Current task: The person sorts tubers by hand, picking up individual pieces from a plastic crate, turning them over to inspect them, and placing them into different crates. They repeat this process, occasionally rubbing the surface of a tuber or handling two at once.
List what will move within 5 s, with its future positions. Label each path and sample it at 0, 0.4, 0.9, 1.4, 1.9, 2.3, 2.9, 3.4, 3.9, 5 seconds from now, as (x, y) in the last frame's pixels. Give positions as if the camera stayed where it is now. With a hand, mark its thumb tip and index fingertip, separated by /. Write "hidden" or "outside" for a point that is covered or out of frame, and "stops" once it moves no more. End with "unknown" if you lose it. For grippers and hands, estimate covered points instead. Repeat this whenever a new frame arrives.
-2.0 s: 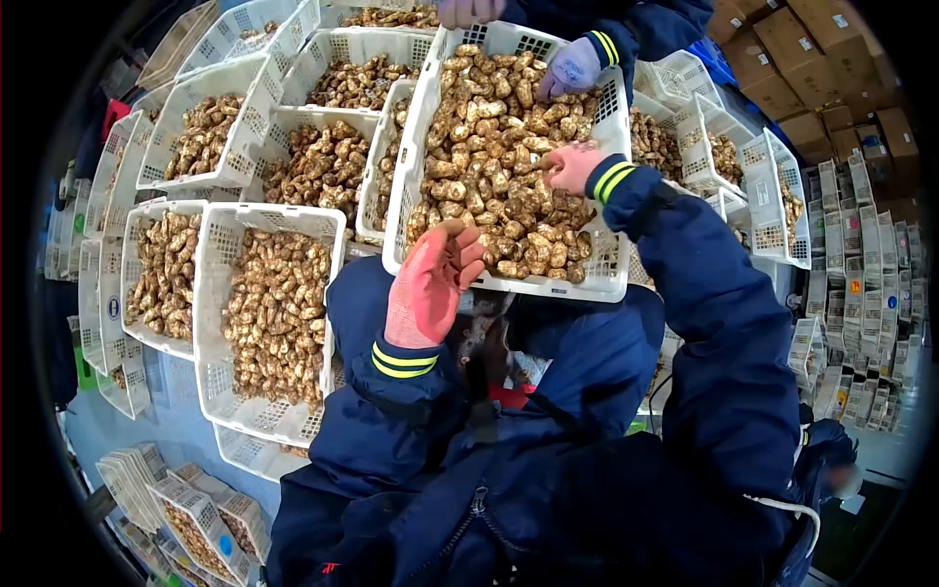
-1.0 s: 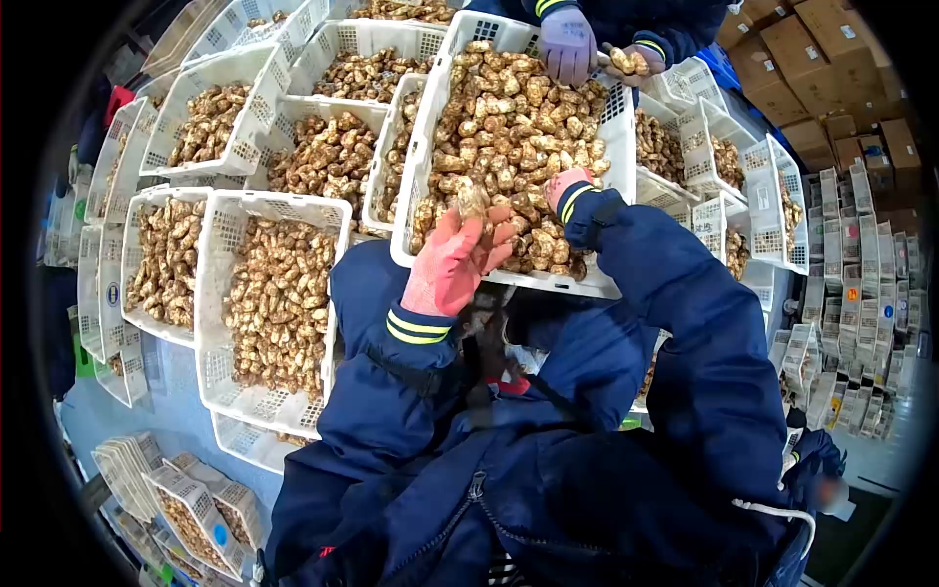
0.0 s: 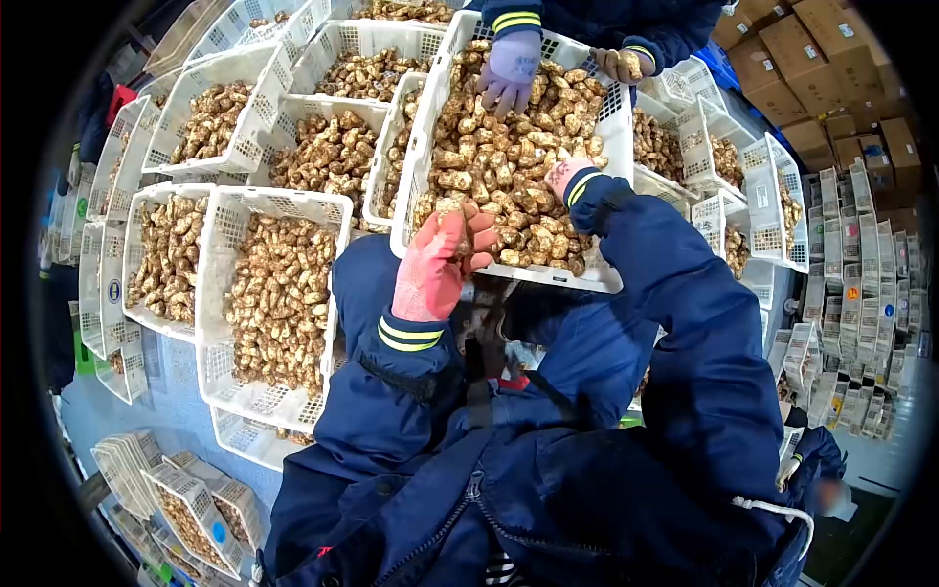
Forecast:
elongated tan tuber: (453, 225) (455, 227) (460, 221) (474, 216) (655, 154) hidden hidden hidden hidden hidden
muddy brown tuber: hidden (547, 171) (517, 196) (498, 197) (665, 152) hidden hidden hidden hidden hidden
round brown tuber: hidden hidden hidden hidden hidden hidden (471, 226) (453, 220) (439, 230) (440, 231)
small tan tuber: hidden hidden hidden hidden hidden hidden hidden (508, 184) (462, 210) (458, 210)
left hand: (449, 209)/(468, 203) (446, 212)/(469, 201) (421, 201)/(473, 192) (487, 239)/(470, 194) (543, 258)/(546, 242) (524, 250)/(536, 244) (472, 236)/(476, 208) (464, 234)/(455, 202) (456, 235)/(441, 199) (449, 227)/(445, 197)
right hand: (557, 179)/(554, 173) (568, 161)/(550, 147) (544, 199)/(521, 176) (503, 220)/(500, 169) (682, 141)/(659, 133) (523, 169)/(522, 155) (508, 192)/(499, 178) (510, 191)/(504, 172) (483, 187)/(469, 176) (496, 241)/(480, 194)

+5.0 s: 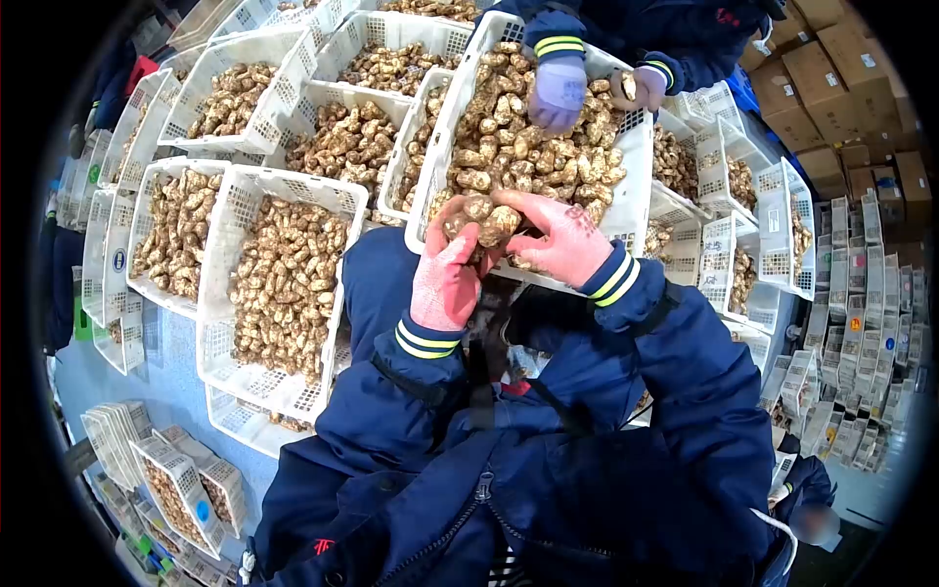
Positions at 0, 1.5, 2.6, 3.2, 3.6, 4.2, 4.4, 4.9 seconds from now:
round brown tuber: (458, 227) (499, 237) (514, 248) (505, 241) (624, 230) hidden hidden hidden
pale-tipped brown tuber: (500, 223) (685, 162) hidden hidden hidden hidden hidden hidden
left hand: (467, 224)/(465, 194) (527, 248)/(499, 199) (532, 261)/(524, 249) (503, 259)/(536, 266) (530, 256)/(562, 283) (559, 286)/(576, 282) (529, 260)/(552, 260) (467, 225)/(491, 218)
right hand: (513, 242)/(501, 194) (679, 164)/(684, 158) (523, 228)/(508, 206) (553, 212)/(521, 204) (647, 228)/(640, 195) (638, 195)/(631, 187) (547, 154)/(541, 144) (485, 176)/(484, 164)

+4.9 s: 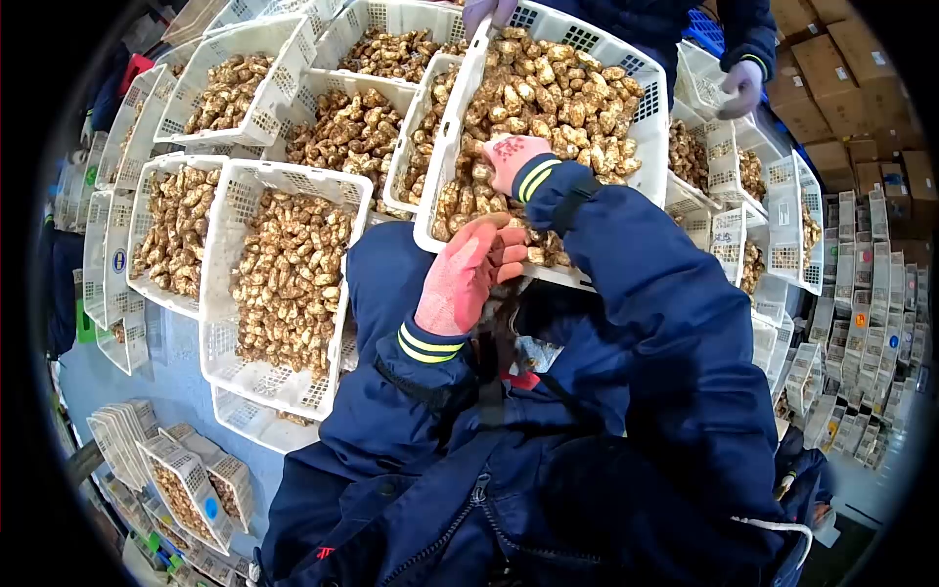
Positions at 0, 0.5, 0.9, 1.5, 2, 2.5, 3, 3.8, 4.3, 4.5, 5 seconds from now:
plump mottled tuber: hidden (453, 205) (452, 212) (497, 243) (504, 286) (526, 262) (530, 257) (559, 253) (554, 260) (551, 263) (540, 265)
dark muddy tuber: hidden hidden hidden (516, 180) (520, 215) (546, 237) (737, 291) hidden hidden hidden hidden
oval tan tuber: hidden hidden hidden hidden hidden (506, 264) (506, 254) (532, 266) (523, 266) (522, 268) (516, 262)
tapered brown tuber: hidden hidden hidden hidden hidden hidden hidden (602, 265) (590, 264) (585, 265) (716, 314)
left hand: (481, 222)/(504, 213) (454, 216)/(466, 199) (420, 203)/(441, 181) (473, 220)/(491, 202) (473, 224)/(525, 239) (492, 228)/(529, 223) (487, 223)/(524, 225) (547, 275)/(545, 236) (548, 283)/(550, 235) (544, 284)/(550, 236) (497, 226)/(538, 232)
right hand: (495, 167)/(494, 154) (480, 157)/(471, 131) (485, 153)/(477, 132) (533, 178)/(527, 142) (527, 248)/(512, 168) (560, 219)/(557, 167) (734, 293)/(742, 265) (587, 278)/(614, 212) (585, 285)/(601, 229) (585, 287)/(591, 242) (726, 321)/(733, 307)

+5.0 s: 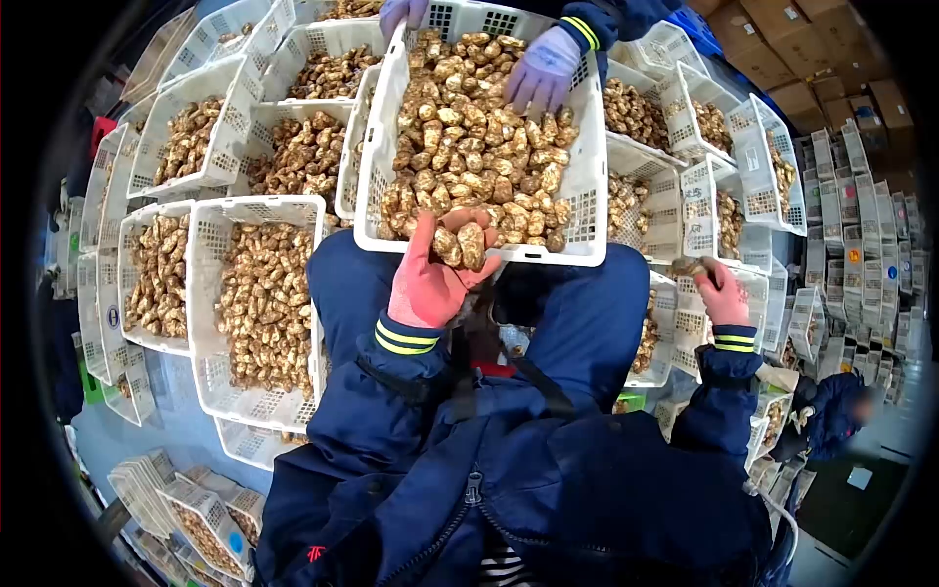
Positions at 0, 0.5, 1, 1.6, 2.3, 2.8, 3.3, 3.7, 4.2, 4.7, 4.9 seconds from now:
plump mottled tuber: (471, 244) (436, 229) (450, 213) (430, 211) (442, 218) (439, 217) (436, 216) (434, 215) (434, 241) hidden hidden
oval tan tuber: (446, 245) (413, 237) (436, 225) (407, 229) (416, 224) (421, 221) (421, 229) (422, 235) (408, 237) hidden hidden
long pale tuber: hidden hidden (503, 127) (404, 198) (419, 217) (442, 208) (457, 204) (451, 242) (418, 217) (459, 235) (502, 219)
slender pale tuber: hidden hidden hidden (507, 104) (502, 161) (491, 178) (480, 193) (469, 207) (488, 202) (481, 247) (524, 228)
left hand: (422, 214)/(462, 212) (395, 212)/(428, 193) (422, 204)/(434, 181) (376, 206)/(398, 172) (383, 208)/(410, 176) (410, 213)/(416, 186) (392, 208)/(428, 186) (396, 213)/(427, 191) (384, 215)/(416, 192) (426, 229)/(440, 191) (432, 220)/(473, 199)
right hand: (698, 273)/(704, 257) (546, 120)/(546, 114) (492, 139)/(509, 135) (500, 113)/(506, 102) (507, 152)/(483, 137) (423, 245)/(419, 171) (465, 191)/(453, 176) (472, 190)/(452, 163) (495, 197)/(473, 161) (442, 256)/(451, 185) (481, 236)/(493, 180)

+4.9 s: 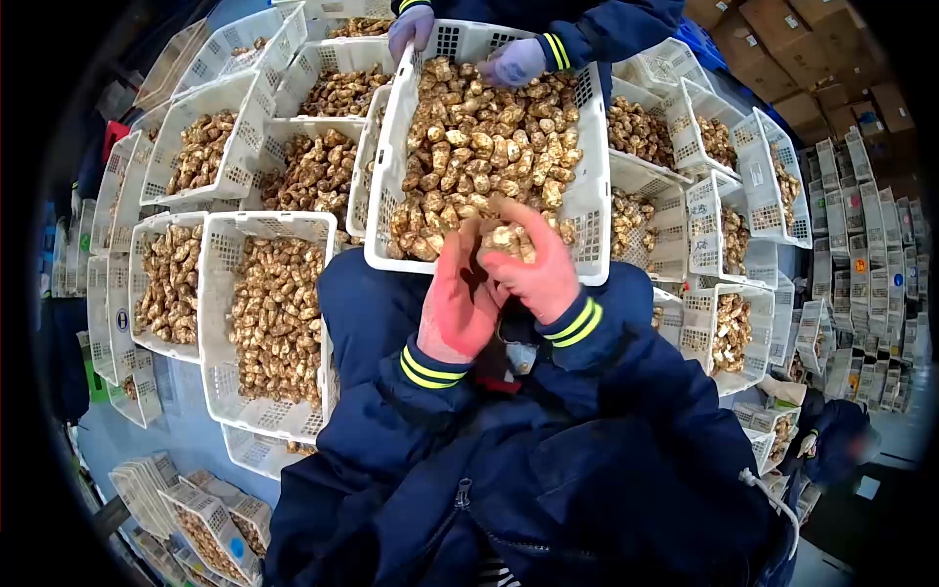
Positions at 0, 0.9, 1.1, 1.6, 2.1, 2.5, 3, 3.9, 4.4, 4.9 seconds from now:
small mottled tuber: hidden hidden hidden (392, 231) (396, 242) (408, 243) (432, 253) hidden hidden hidden
oblong golden tuber: hidden hidden hidden hidden (416, 243) (431, 247) (454, 258) (440, 250) (416, 243) (442, 256)
oblong tan tuber: hidden hidden hidden hidden hidden (455, 157) (448, 158) (416, 244) (396, 253) (419, 264)
left hand: (439, 242)/(479, 221) (414, 232)/(453, 217) (414, 225)/(444, 208) (399, 221)/(422, 205) (380, 221)/(398, 212) (383, 222)/(411, 210) (427, 234)/(442, 207) (386, 222)/(418, 204) (353, 228)/(390, 204) (383, 230)/(415, 211)
right hand: (486, 257)/(498, 203) (520, 164)/(523, 149) (501, 164)/(502, 161) (473, 139)/(468, 115) (439, 160)/(428, 159) (456, 138)/(441, 136) (463, 150)/(445, 142) (468, 154)/(461, 142) (446, 172)/(435, 151) (485, 209)/(455, 183)

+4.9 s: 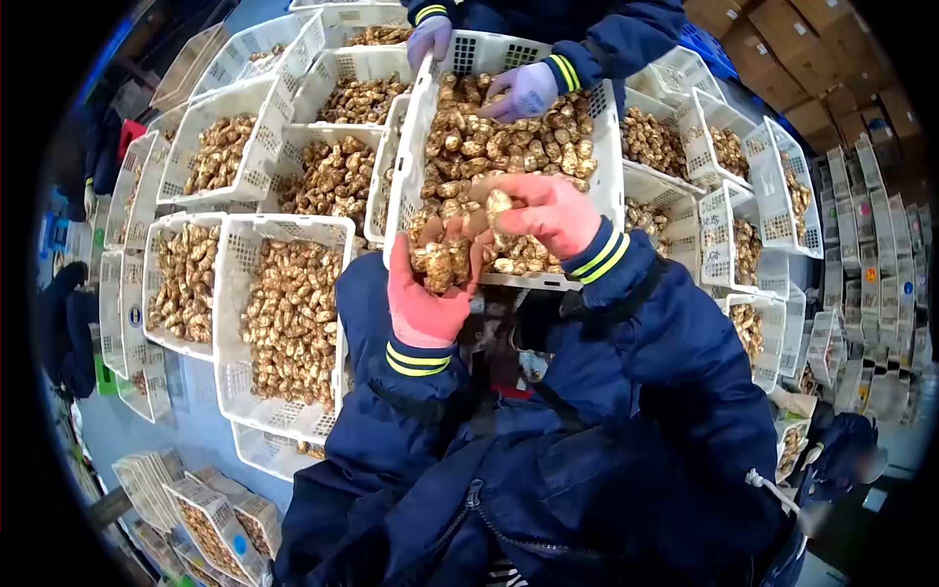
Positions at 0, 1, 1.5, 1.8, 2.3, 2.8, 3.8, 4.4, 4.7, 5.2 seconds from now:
plump pale tuber: (500, 210) (510, 260) (559, 251) (514, 263) (629, 216) hidden hidden hidden hidden hidden
narrow tan tuber: hidden hidden hidden hidden hidden hidden (424, 210) (390, 244) (382, 243) (368, 241)
round tan tuber: hidden hidden hidden hidden hidden hidden hidden (449, 192) (411, 217) (391, 237)
left hand: (402, 235)/(434, 217) (480, 239)/(485, 217) (533, 262)/(534, 224) (473, 224)/(491, 196) (477, 223)/(507, 212) (499, 234)/(527, 231) (400, 224)/(408, 208) (361, 229)/(400, 209) (383, 232)/(403, 211) (380, 235)/(375, 210)
right hand: (503, 216)/(474, 191) (495, 281)/(490, 232) (530, 263)/(537, 214) (502, 289)/(495, 238) (637, 192)/(627, 186) (698, 130)/(683, 130) (430, 180)/(432, 186) (451, 194)/(445, 177) (435, 216)/(413, 188) (451, 219)/(476, 201)

